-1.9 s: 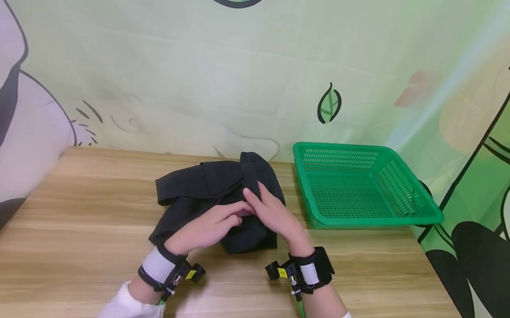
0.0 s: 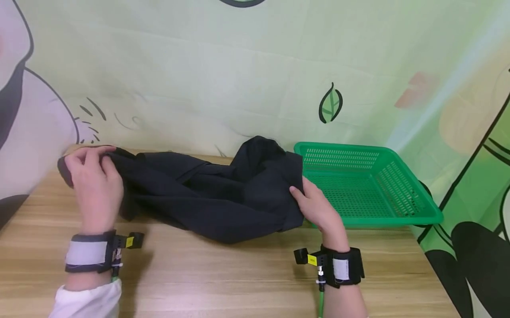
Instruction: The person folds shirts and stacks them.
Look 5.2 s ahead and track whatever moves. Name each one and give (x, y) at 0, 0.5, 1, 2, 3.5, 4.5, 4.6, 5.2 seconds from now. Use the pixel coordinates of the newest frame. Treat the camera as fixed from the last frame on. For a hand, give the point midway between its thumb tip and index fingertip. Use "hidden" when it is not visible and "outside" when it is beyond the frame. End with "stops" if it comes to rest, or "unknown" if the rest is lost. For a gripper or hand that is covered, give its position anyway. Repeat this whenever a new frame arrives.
black long-sleeved shirt: (203, 194) (198, 199) (195, 191) (194, 208) (202, 221) (195, 223) stops
left hand: (119, 153) (165, 178) (206, 202) (174, 204) (200, 205) (170, 183) (170, 178) (172, 185)
right hand: (285, 177) (281, 180) (246, 205) (263, 211) (239, 226) (249, 224) (249, 224) (242, 232)

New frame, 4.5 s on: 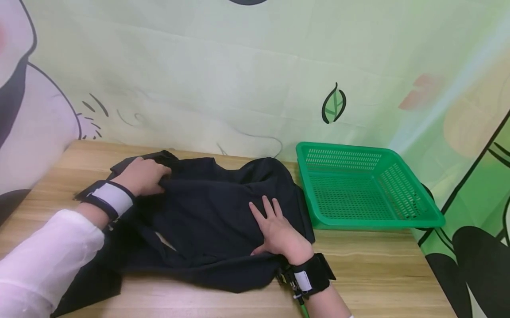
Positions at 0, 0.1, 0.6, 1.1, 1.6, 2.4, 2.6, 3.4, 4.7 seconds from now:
black long-sleeved shirt: (195, 221) (195, 221) (195, 219) (196, 214) (195, 215) hidden hidden (177, 215) (172, 221)
left hand: (172, 180) (172, 175) (173, 183) (162, 142) (155, 158) unknown
right hand: (249, 222) (249, 222) (242, 231) (250, 234) (248, 228) (259, 217) unknown

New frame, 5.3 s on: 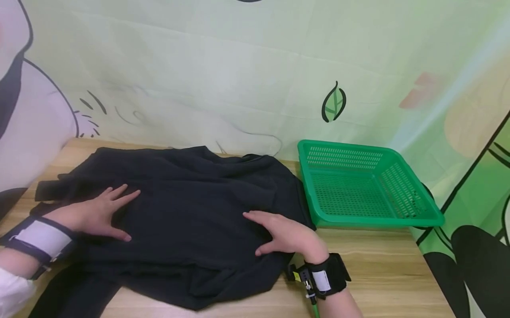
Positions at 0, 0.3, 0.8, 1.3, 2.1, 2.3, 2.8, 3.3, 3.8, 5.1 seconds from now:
black long-sleeved shirt: (174, 221) (170, 222) (167, 222) (167, 222) (168, 214) (169, 219) (170, 212) stops
left hand: (142, 210) (137, 216) (155, 280) (164, 289) (184, 241) (187, 195) (183, 184) (147, 229) (136, 251) (151, 152)
right hand: (249, 225) (261, 210) (262, 213) unknown

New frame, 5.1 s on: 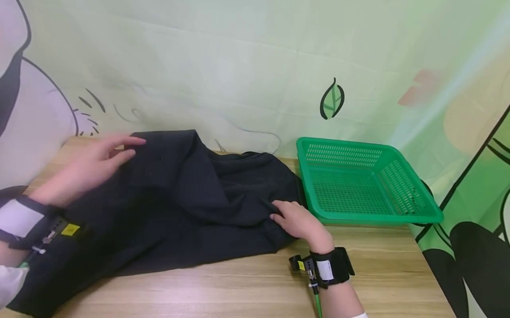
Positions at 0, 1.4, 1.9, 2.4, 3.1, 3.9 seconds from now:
right hand: (267, 210) (278, 249) (287, 223) (283, 225) (275, 218) (286, 227)

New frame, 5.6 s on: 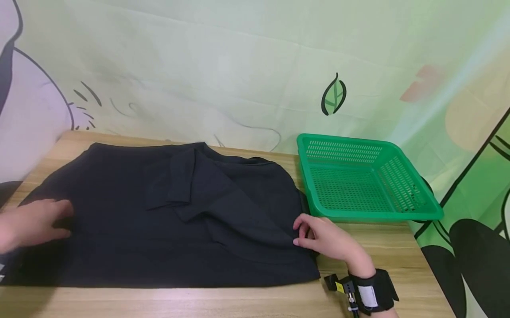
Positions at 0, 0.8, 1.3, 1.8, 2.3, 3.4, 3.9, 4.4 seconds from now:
black long-sleeved shirt: (166, 219) (165, 219) (168, 224) (166, 224) (164, 225) (163, 224) (165, 225) (165, 208)
left hand: (95, 220) (171, 242) (174, 214) (168, 208) (179, 191) (47, 205) unknown
right hand: (287, 233) (275, 247) (278, 251) (277, 250) (275, 236) (289, 235) (292, 247) (287, 231)

